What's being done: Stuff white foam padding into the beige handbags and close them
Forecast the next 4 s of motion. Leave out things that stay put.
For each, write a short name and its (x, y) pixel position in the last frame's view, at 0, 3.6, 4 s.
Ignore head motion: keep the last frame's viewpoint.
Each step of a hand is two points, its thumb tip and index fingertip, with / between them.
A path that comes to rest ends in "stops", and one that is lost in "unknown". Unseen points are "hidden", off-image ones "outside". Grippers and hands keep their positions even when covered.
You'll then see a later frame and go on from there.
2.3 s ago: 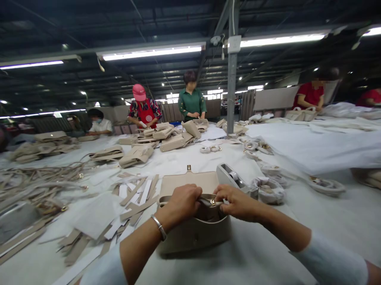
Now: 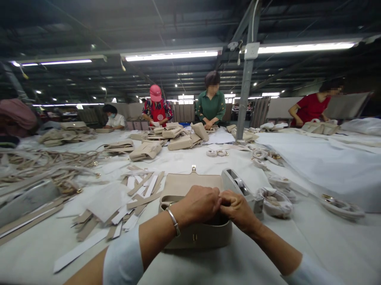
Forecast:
beige handbag with gold clasp: (194, 218) hidden (221, 163)
beige handbag with gold clasp: (146, 151) (142, 148) (160, 163)
right hand: (219, 206)/(219, 212) (146, 134)/(147, 135) (164, 144)/(169, 144)

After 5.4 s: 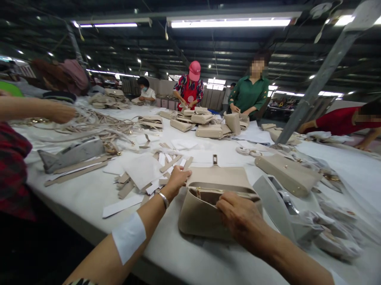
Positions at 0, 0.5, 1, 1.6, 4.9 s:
beige handbag with gold clasp: (217, 206) (227, 216) (229, 202) (225, 226) (219, 214)
white foam padding sheet: (186, 145) (186, 145) (186, 145) (186, 145) (209, 162)
left hand: (191, 171)/(185, 165) (197, 194)/(203, 191) (194, 191)/(198, 195) (199, 197)/(200, 202) (205, 175)/(204, 172)
right hand: (224, 208)/(223, 216) (215, 220)/(213, 229) (198, 206)/(197, 206) (201, 205)/(203, 206) (238, 233)/(232, 222)

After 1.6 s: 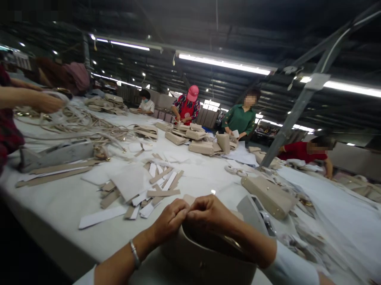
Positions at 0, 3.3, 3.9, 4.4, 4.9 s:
beige handbag with gold clasp: (208, 245) (203, 232) (202, 250) stops
white foam padding sheet: (173, 157) (199, 177) (226, 185) (221, 235) (222, 241)
left hand: (187, 210)/(187, 217) (193, 191)/(193, 188) (194, 170)/(190, 178) (208, 219)/(203, 211) (206, 218)/(206, 213)
right hand: (188, 218)/(190, 220) (221, 250)/(216, 238) (249, 211)/(231, 203) (235, 237)/(227, 225) (231, 242)/(229, 213)

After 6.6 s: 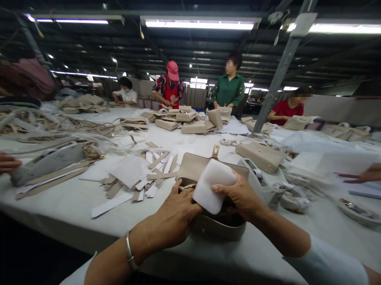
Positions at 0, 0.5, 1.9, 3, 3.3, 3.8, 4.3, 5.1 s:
beige handbag with gold clasp: (211, 204) (213, 201) (213, 212) (213, 205) (212, 204) (210, 201) (216, 209) (213, 206)
white foam padding sheet: (213, 186) (209, 186) (200, 197) (195, 208) (198, 205) (203, 200) (206, 206) (196, 204)
left hand: (196, 217)/(208, 210) (191, 210)/(200, 210) (186, 207)/(187, 211) (187, 194)/(187, 197) (186, 195)/(184, 198) (189, 188)/(186, 191) (193, 195)/(188, 197) (190, 197)/(188, 202)
right hand: (214, 186)/(218, 171) (210, 187)/(218, 180) (203, 200)/(198, 187) (204, 214)/(196, 210) (201, 218)/(196, 220) (212, 210)/(207, 204) (224, 214)/(229, 217) (202, 221)/(208, 223)

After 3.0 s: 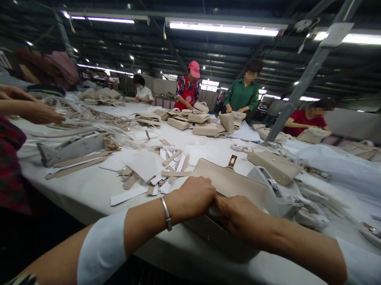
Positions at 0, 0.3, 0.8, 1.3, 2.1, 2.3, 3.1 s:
beige handbag with gold clasp: (226, 210) (227, 211) (223, 208) (229, 217) (225, 215) (227, 215) (230, 214)
white foam padding sheet: (214, 211) (218, 208) (223, 204) (226, 210) (215, 207) (216, 202) (221, 206)
right hand: (224, 218)/(215, 213) (220, 222)/(214, 223) (233, 215)/(227, 209) (246, 222)/(251, 225) (222, 225)/(227, 228) (214, 218)/(220, 220) (227, 223)/(227, 223)

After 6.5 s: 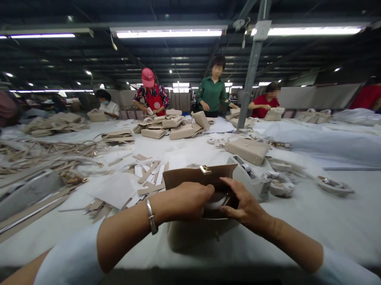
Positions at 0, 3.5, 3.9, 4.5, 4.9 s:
beige handbag with gold clasp: (201, 212) (203, 211) (206, 209) (194, 205) (194, 208)
right hand: (220, 206)/(221, 178) (223, 214)/(230, 193) (224, 215)/(230, 193) (222, 215)/(222, 197) (223, 214)/(219, 203)

